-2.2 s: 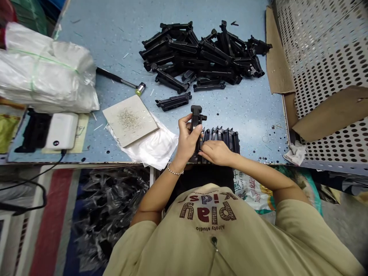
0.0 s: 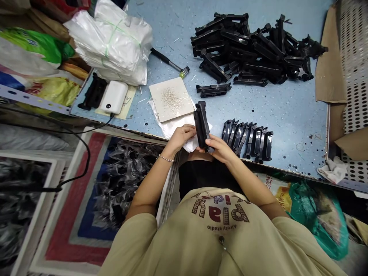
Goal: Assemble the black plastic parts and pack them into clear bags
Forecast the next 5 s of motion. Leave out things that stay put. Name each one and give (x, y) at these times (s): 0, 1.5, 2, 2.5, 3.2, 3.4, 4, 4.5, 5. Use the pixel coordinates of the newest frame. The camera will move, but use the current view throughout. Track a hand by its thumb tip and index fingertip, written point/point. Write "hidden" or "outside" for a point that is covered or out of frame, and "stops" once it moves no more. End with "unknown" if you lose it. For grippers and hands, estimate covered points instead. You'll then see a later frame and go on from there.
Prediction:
black plastic part: (229, 133) (228, 137) (222, 115) (208, 119) (205, 140) (201, 130) (146, 168) hidden hidden
black plastic part: (241, 137) (241, 137) (241, 137) (241, 137) (241, 137) (241, 137) (241, 137) (237, 136) (231, 114)
clear plastic bag: hidden hidden (187, 132) (189, 133) (193, 131) (199, 127) (150, 165) hidden hidden
right hand: (205, 141)/(202, 139) (232, 126)/(222, 124) (232, 118)/(227, 108) (214, 138)/(207, 138) (213, 142)/(205, 152) (208, 134)/(205, 143) (239, 136)/(229, 133) (239, 125)/(230, 121) (234, 125)/(235, 120)

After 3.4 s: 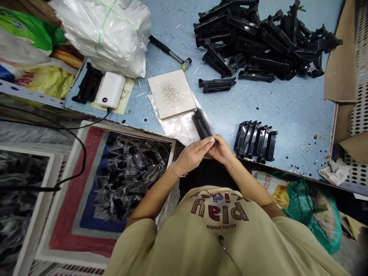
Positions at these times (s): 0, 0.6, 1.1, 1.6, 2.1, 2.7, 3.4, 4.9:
black plastic part: (203, 128) (145, 165) hidden hidden hidden hidden hidden hidden
black plastic part: (243, 138) (243, 138) (240, 137) (236, 112) (230, 114) (225, 135) (221, 128) (147, 159)
black plastic part: (256, 142) (256, 142) (256, 142) (256, 142) (256, 142) (256, 142) (256, 142) (242, 126)
clear plastic bag: (201, 124) (150, 162) hidden hidden hidden hidden hidden hidden
clear plastic bag: hidden (192, 127) (193, 125) (197, 126) (199, 127) (214, 126) (214, 123) (147, 156)
left hand: (201, 150)/(213, 139) (147, 169)/(147, 168) (202, 136)/(201, 139) (197, 133)/(197, 132) (194, 131)/(201, 129) (206, 145)/(215, 137) (209, 148)/(223, 134) (154, 164)/(153, 161)
right hand: (210, 132)/(207, 142) (242, 135)/(232, 132) (242, 123)/(233, 118) (237, 123)/(238, 117) (230, 129)/(226, 130) (227, 139)/(219, 146) (219, 141)/(225, 127) (235, 144)/(233, 132)

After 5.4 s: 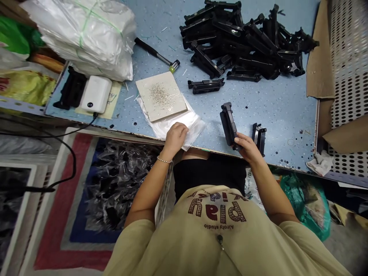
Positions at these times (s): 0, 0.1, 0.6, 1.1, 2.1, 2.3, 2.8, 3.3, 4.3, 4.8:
black plastic part: (229, 126) (223, 125) (211, 123) (211, 143) (211, 133) (210, 131) (214, 125) (220, 119) hidden hidden
clear plastic bag: (189, 127) (190, 127) (189, 127) (189, 129) (188, 123) (190, 121) (212, 121) (219, 116) hidden hidden
left hand: (187, 130)/(189, 133) (187, 130)/(188, 132) (180, 133)/(188, 130) (177, 135)/(185, 130) (195, 136)/(196, 120) (199, 136)/(204, 121) (204, 133)/(202, 117) (212, 148)/(214, 132) unknown
right hand: (233, 137)/(227, 136) (229, 138)/(220, 137) (217, 136)/(211, 137) (218, 148)/(209, 152) (215, 132)/(203, 140) (218, 129)/(204, 137) (210, 136)/(208, 132) (220, 127)/(215, 134) (228, 125)/(225, 118) (245, 129)/(244, 125)

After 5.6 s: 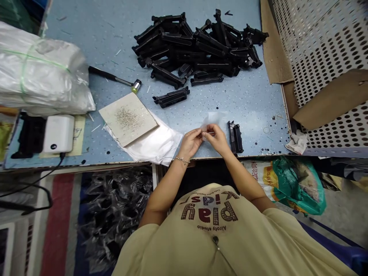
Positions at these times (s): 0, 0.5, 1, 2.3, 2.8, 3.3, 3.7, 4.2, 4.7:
black plastic part: (235, 137) (235, 137) (234, 132) (204, 122) (110, 200) hidden hidden hidden hidden
black plastic part: (171, 97) (171, 97) (171, 97) (171, 97) (171, 97) (171, 97) (166, 99) (186, 127) (193, 130)
clear plastic bag: (211, 125) (201, 121) (210, 116) (202, 119) (105, 187) hidden hidden hidden hidden
left hand: (203, 128)/(203, 130) (187, 122)/(183, 127) (193, 124)/(197, 115) (208, 138)/(207, 127) (113, 205)/(107, 201) unknown
right hand: (202, 132)/(205, 130) (202, 120)/(204, 123) (223, 131)/(229, 121) (208, 148)/(203, 141) (198, 149)/(197, 149) (200, 148)/(198, 149) (175, 104)/(169, 93) (200, 123)/(198, 118) (205, 135)/(205, 137)

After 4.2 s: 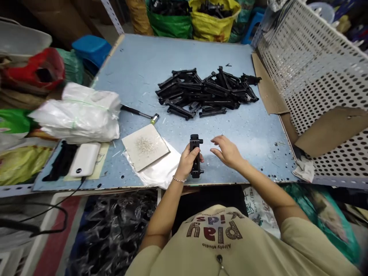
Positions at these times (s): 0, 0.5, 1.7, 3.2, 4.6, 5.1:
black plastic part: (195, 156) (202, 159) (206, 161) (228, 157) stops
black plastic part: (213, 112) (213, 112) (210, 113) hidden (217, 157) (217, 157)
black plastic part: hidden hidden hidden (216, 105) (199, 153) (193, 158)
left hand: (200, 147)/(199, 148) (209, 146)/(207, 152) (206, 150)/(200, 142) unknown
right hand: (208, 152)/(206, 146) (212, 163)/(212, 164) (207, 114)/(204, 106) (210, 128)/(209, 129) (205, 174)/(208, 171) (224, 117)/(225, 113)

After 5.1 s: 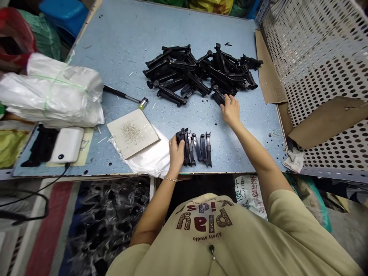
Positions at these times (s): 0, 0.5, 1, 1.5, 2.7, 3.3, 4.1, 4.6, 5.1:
black plastic part: (206, 149) (206, 149) (206, 149) (206, 149) (206, 149) (206, 149) (206, 149) (206, 151) (225, 145)
black plastic part: (184, 146) (193, 148) stops
black plastic part: (220, 97) (201, 134) (196, 148) (187, 143) (184, 147) (179, 150) (167, 153) (171, 150) (205, 147)
left hand: (183, 139)/(178, 134) (207, 137)/(205, 127) (201, 140)/(199, 141) (191, 142)/(189, 142) unknown
right hand: (219, 104)/(220, 100) (215, 135)/(211, 142) (205, 135)/(203, 141) (196, 156)/(197, 164) (193, 159)/(201, 170) (192, 163)/(196, 174) (187, 164)/(196, 173) (201, 151)/(200, 141) (223, 137)/(222, 128)

